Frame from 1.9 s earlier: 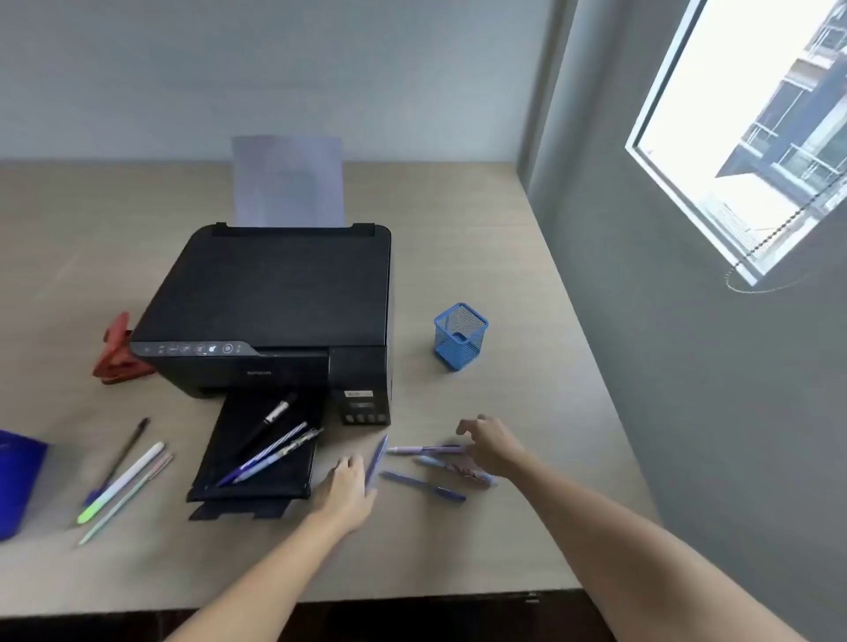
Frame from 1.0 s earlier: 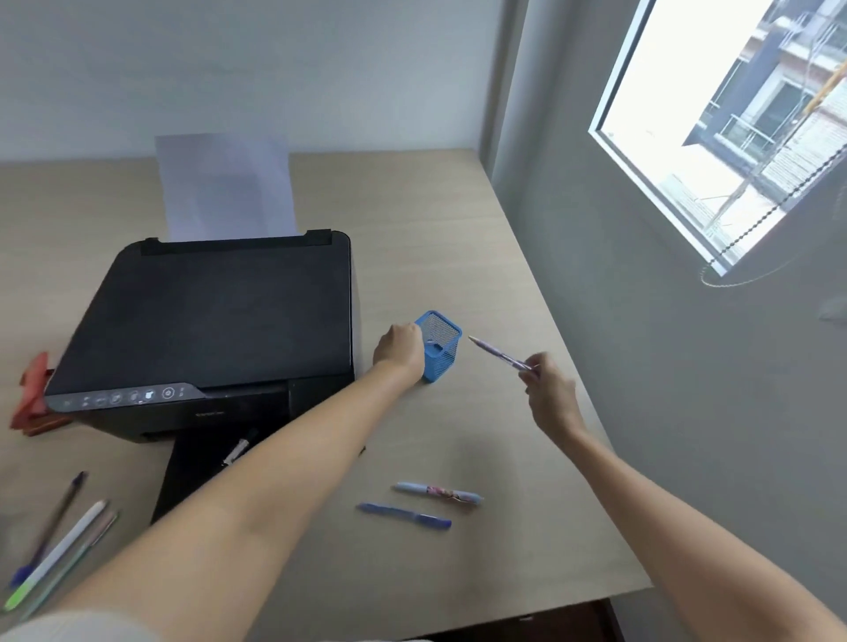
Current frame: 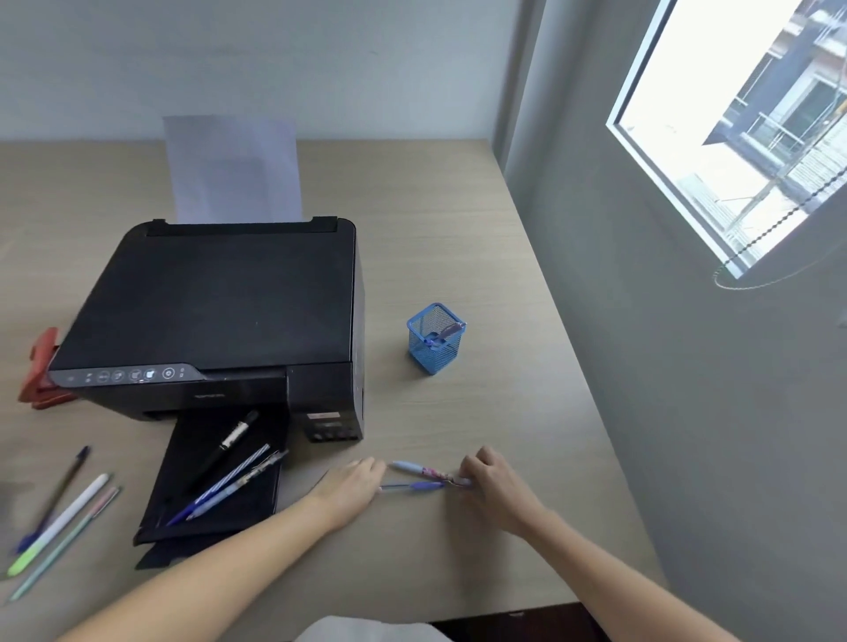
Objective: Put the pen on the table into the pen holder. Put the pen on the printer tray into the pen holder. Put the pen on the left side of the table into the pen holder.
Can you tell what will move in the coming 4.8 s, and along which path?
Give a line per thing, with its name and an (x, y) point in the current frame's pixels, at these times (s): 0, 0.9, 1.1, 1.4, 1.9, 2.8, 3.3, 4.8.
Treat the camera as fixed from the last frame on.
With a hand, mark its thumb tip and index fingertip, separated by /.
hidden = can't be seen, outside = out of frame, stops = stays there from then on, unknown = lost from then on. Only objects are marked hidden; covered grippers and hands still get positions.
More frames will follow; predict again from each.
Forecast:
light blue pen with red pattern: (430, 473) (471, 332) (460, 334) (431, 337) hidden hidden hidden hidden
blue capped pen: (408, 487) (429, 337) (422, 338) hidden hidden hidden hidden hidden
black marker and blue-white pen: (225, 454) (225, 454) (225, 454) (225, 454) (225, 454) (241, 461) (411, 309) (413, 305)
light blue patterned pen: (238, 484) (238, 484) (238, 484) (238, 484) (238, 484) (271, 485) (485, 329) hidden
dark ballpoint and white-green pen: (58, 518) (58, 518) (58, 518) (58, 518) (58, 518) (58, 518) hidden (41, 511)
thin teal and pink pen: (65, 543) (65, 543) (65, 543) (65, 543) (65, 543) (65, 543) hidden (30, 550)
left hand: (379, 484)/(371, 478) (392, 300)/(404, 303) (389, 308)/(400, 304) (401, 335)/(404, 320) (214, 466)/(206, 455) (213, 479)/(204, 480) (399, 320)/(412, 307) (11, 509)/(38, 501)
right hand: (466, 492)/(469, 484) (491, 328)/(491, 325) (480, 333)/(475, 326) (452, 369)/(449, 364) (292, 468)/(288, 461) (320, 473)/(322, 482) (520, 353)/(514, 359) (98, 492)/(78, 500)

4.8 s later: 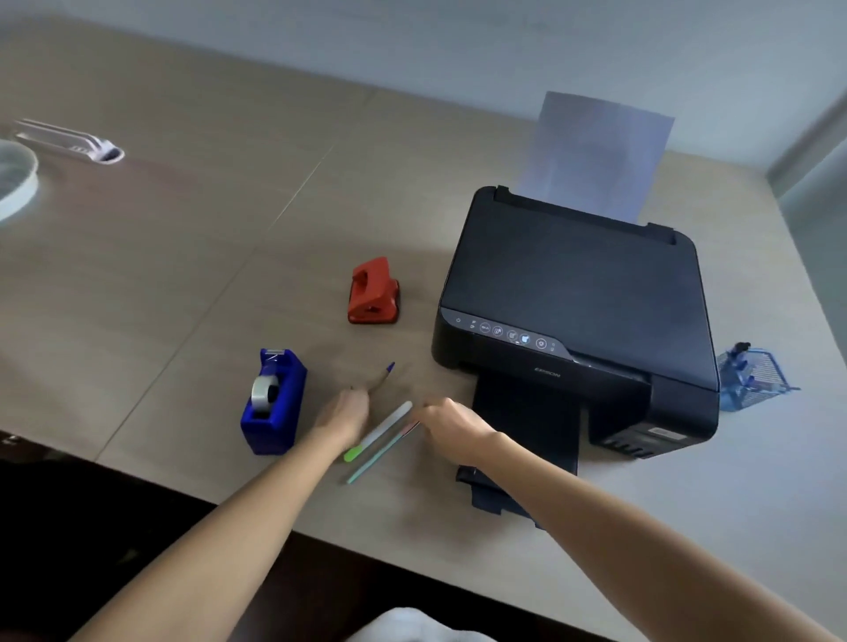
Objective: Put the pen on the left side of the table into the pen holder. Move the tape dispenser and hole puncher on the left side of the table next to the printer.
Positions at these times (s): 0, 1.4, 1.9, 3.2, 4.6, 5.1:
dark ballpoint and white-green pen: (373, 417) (795, 355) (779, 371) (742, 342) stops
thin teal and pink pen: (383, 451) outside (824, 377) (818, 365) hidden hidden
blue tape dispenser: (274, 401) (274, 401) (274, 401) (274, 401) (272, 363) (602, 322)
red hole puncher: (373, 293) (373, 293) (373, 293) (373, 293) (356, 249) (712, 199)
left hand: (349, 405)/(357, 405) (790, 364)/(793, 366) (782, 365)/(782, 374) (800, 254)/(743, 277) (278, 351)/(240, 368) (680, 329)/(607, 335)
right hand: (437, 423)/(411, 421) outside (831, 380)/(823, 389) outside (360, 250)/(365, 248) (755, 219)/(785, 216)

